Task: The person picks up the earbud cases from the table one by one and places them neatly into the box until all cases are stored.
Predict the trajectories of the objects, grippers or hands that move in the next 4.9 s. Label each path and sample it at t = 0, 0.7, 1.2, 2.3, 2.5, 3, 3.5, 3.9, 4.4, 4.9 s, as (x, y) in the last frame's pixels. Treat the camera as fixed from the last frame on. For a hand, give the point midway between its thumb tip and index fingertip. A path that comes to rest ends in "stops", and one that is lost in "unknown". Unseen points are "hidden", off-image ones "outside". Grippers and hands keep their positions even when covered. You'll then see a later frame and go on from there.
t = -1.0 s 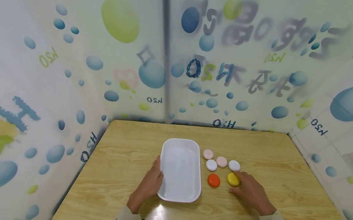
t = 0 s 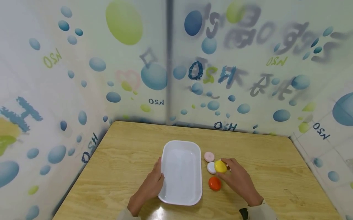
yellow round earbud case: (221, 166) (189, 157) (180, 161) (176, 165) (176, 165) (177, 168) stops
right hand: (215, 167) (185, 159) (175, 161) (172, 166) (171, 167) (174, 163) (185, 155) (210, 151) (229, 160) (231, 166)

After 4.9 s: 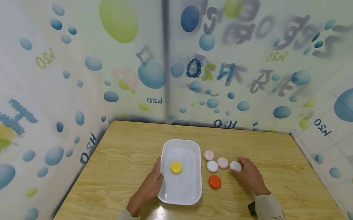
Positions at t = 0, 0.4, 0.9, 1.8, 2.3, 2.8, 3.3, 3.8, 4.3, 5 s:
white round earbud case: (236, 167) (235, 167) (234, 164) (223, 154) (207, 154) (192, 157) (185, 159) (183, 158) stops
right hand: (231, 164) (230, 167) (230, 164) (219, 154) (202, 155) (187, 158) (180, 159) (179, 158) stops

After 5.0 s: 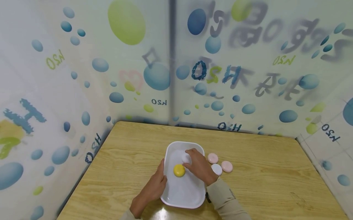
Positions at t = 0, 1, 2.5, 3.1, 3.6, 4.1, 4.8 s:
pink round earbud case: (227, 166) hidden (226, 161) (214, 156) (206, 159) (196, 162) (191, 164)
right hand: (181, 158) (205, 152) (222, 161) (210, 156) (200, 160) (191, 163) (186, 165)

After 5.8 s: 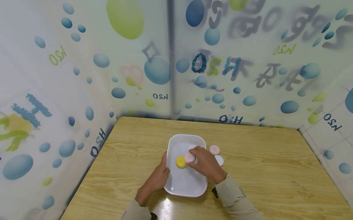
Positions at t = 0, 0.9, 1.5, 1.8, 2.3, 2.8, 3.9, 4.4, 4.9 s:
pink round earbud case: (190, 157) (196, 164) stops
white round earbud case: (219, 160) (219, 160) (219, 160) (219, 160) (219, 160) (217, 160) (205, 146) (195, 146) (190, 148)
right hand: (185, 158) (188, 155) (201, 149) (208, 152) (213, 159) (213, 161) (200, 147) (190, 148) (185, 149)

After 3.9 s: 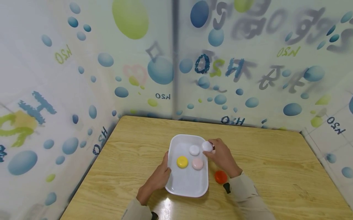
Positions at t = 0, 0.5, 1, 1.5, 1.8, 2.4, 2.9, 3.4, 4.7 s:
white round earbud case: (207, 147) (197, 147) (192, 148) (188, 150) (188, 150) (184, 151) stops
right hand: (202, 148) (192, 148) (187, 149) (184, 151) (183, 151) (184, 151) (192, 145) (204, 142) (211, 151)

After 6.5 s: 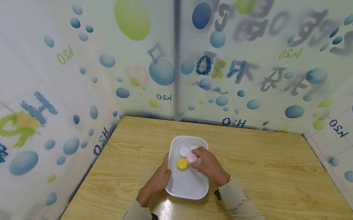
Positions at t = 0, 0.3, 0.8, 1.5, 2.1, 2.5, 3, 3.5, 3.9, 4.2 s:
pink round earbud case: (192, 157) (190, 160) (188, 163) (190, 174) stops
red-orange round earbud case: (221, 178) (221, 178) (221, 178) (221, 178) (221, 178) (221, 178) (222, 179) (222, 179) (220, 171) (218, 162)
right hand: (188, 158) (186, 160) (183, 165) (186, 161) (205, 157) (211, 166) (215, 179) (216, 179) (215, 171) (212, 162)

